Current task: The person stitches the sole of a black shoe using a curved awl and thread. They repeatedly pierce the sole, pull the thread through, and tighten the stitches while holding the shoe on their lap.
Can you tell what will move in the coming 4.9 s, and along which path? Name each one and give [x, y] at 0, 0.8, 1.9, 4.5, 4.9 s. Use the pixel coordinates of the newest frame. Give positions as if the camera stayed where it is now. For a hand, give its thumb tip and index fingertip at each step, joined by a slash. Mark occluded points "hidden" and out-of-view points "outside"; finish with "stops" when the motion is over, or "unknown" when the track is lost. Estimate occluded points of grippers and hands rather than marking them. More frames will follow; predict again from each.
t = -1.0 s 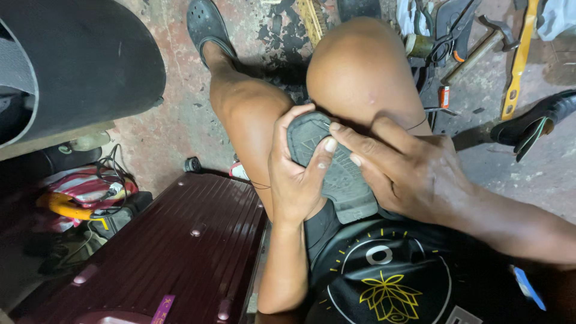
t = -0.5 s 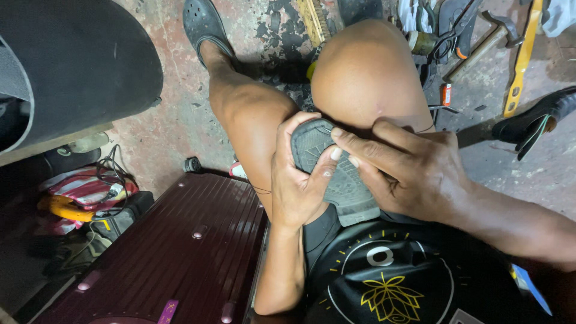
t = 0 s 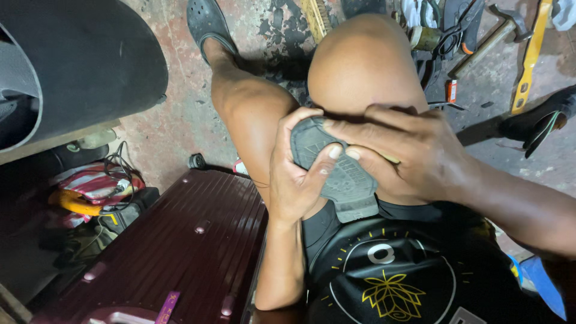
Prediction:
black shoe with gray sole: [337, 169] [338, 170] [336, 168] [288, 217] [295, 215]
left hand: [338, 151]/[314, 119] [339, 147]/[315, 112] [334, 148]/[310, 114] [254, 225]/[258, 188] [279, 222]/[274, 187]
right hand: [351, 150]/[331, 124] [363, 163]/[343, 131] [357, 148]/[331, 129] unknown

